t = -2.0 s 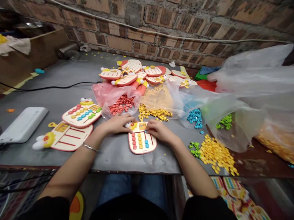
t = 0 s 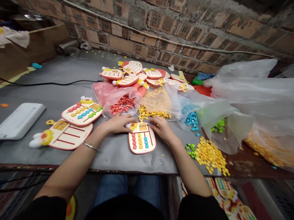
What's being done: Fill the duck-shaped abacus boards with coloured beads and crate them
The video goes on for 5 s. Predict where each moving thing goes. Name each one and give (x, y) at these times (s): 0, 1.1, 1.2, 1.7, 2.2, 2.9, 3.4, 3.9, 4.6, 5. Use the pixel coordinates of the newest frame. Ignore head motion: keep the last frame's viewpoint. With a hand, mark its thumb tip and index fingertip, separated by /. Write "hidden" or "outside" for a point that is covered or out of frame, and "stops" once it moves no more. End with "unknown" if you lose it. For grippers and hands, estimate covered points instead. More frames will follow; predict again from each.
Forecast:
duck-shaped abacus board: (142, 138) (141, 138) (142, 138) (142, 140) (145, 142) stops
blue bead: (150, 124) (145, 135) (145, 136) (150, 142) stops
green bead: hidden hidden hidden hidden hidden hidden (155, 140) (156, 154) stops
green bead: hidden hidden hidden hidden hidden hidden hidden (183, 144) (165, 142) (154, 141)
left hand: (134, 131)/(137, 125) (133, 131)/(136, 125) (133, 131)/(136, 125) (135, 132)/(138, 125) (136, 135)/(141, 127) (137, 136)/(142, 129) stops
right hand: (151, 123)/(147, 123) (144, 136)/(142, 134) (148, 137)/(145, 133) (189, 145)/(185, 143) (189, 143)/(185, 141) (154, 133)/(152, 136) (156, 141)/(155, 143) (185, 143)/(181, 140) (155, 138)/(152, 140) (153, 130)/(151, 132)

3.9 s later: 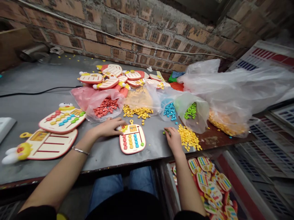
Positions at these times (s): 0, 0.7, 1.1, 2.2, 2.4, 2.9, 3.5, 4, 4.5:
green bead: (164, 132) (150, 133) (140, 134) (140, 134) (142, 141) stops
green bead: hidden hidden hidden (139, 131) (141, 137) stops
right hand: (165, 131)/(162, 129) (139, 131)/(138, 133) (138, 125)/(136, 127) (140, 126)/(137, 129) (142, 134)/(138, 136) (184, 127)/(182, 127) (161, 128)/(159, 128) (150, 132)/(147, 134) (144, 129)/(141, 130)

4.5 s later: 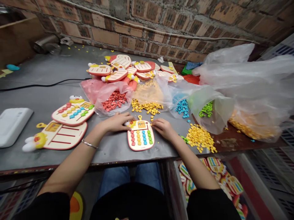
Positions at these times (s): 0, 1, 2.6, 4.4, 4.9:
duck-shaped abacus board: (141, 136) (141, 135) (150, 193) hidden hidden
left hand: (132, 129)/(136, 122) (132, 128)/(135, 122) (143, 193)/(149, 182) (116, 216)/(123, 204) (112, 167)/(118, 158)
right hand: (153, 126)/(150, 127) (148, 122)/(145, 122) (145, 194)/(143, 188) unknown

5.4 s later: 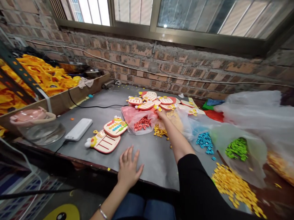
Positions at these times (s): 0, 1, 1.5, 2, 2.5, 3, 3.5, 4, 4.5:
duck-shaped abacus board: (162, 108) (164, 163) (159, 166) (160, 166) (160, 166) (159, 166) (160, 168) stops
red bead: hidden hidden (145, 129) (156, 133) (159, 141) (163, 148) (166, 157) (153, 165) (153, 177)
left hand: (140, 162)/(139, 150) (140, 161)/(142, 152) (145, 166)/(150, 155) (145, 165)/(149, 156) (146, 167)/(149, 156) (149, 176)/(149, 155) (151, 180)/(150, 155) (151, 179)/(151, 156) (153, 186)/(155, 164)
right hand: (158, 106)/(159, 106) (159, 174)/(151, 163) (146, 130)/(144, 128) (156, 132)/(155, 131) (163, 150)/(162, 153) (165, 153)/(161, 151) (167, 161)/(164, 155) (150, 171)/(148, 157) (142, 131)/(141, 129)

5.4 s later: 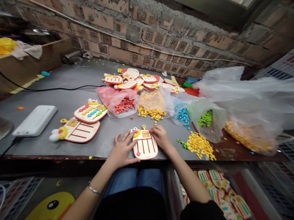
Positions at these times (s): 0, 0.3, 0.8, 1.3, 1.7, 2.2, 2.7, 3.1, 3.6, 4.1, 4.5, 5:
red bead: (150, 131) (151, 134) (136, 141) (139, 150) stops
red bead: (132, 118) (132, 118) (132, 118) (143, 126) (153, 132) (152, 135) (138, 141) (139, 146) stops
red bead: hidden hidden hidden hidden hidden hidden hidden hidden (140, 117) (150, 132) (145, 139) (140, 139)
left hand: (139, 159)/(139, 141) (140, 159)/(139, 136) (139, 162)/(138, 134) (139, 161)/(139, 138) (140, 161)/(139, 139) (141, 161)/(140, 137) (139, 161)/(139, 136) (138, 160)/(139, 139) (138, 157)/(139, 144) (138, 156)/(139, 144) (139, 158)/(139, 137) (138, 157)/(141, 138)
right hand: (151, 132)/(149, 133) (151, 134)/(149, 137) (139, 144)/(136, 142) unknown

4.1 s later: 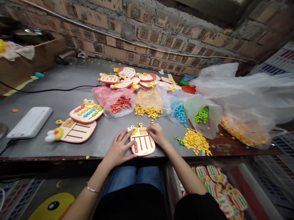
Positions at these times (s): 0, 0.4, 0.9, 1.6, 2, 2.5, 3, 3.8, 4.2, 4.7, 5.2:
red bead: (147, 130) (141, 137) (136, 137) hidden hidden hidden hidden hidden hidden hidden hidden
yellow bead: hidden hidden (152, 123) (149, 129) (150, 134) (142, 136) (140, 139) (140, 148) stops
yellow bead: hidden hidden hidden hidden hidden hidden (149, 124) (148, 130) (149, 132) (139, 138) (140, 144)
left hand: (135, 154)/(136, 143) (136, 156)/(136, 136) (135, 155)/(137, 136) (139, 155)/(137, 135) (139, 157)/(137, 138) (138, 154)/(137, 140) (139, 156)/(141, 138) (139, 155)/(137, 137) (139, 153)/(138, 138) (139, 154)/(138, 136) (139, 155)/(141, 140)
right hand: (147, 130)/(147, 132) (142, 138)/(140, 130) (152, 122)/(151, 122) (149, 131)/(147, 134) (149, 137)/(146, 134) (142, 137)/(141, 134) (150, 126)/(147, 123) (149, 131)/(147, 131) (149, 131)/(147, 135) (141, 140)/(139, 134) (154, 118)/(153, 120)

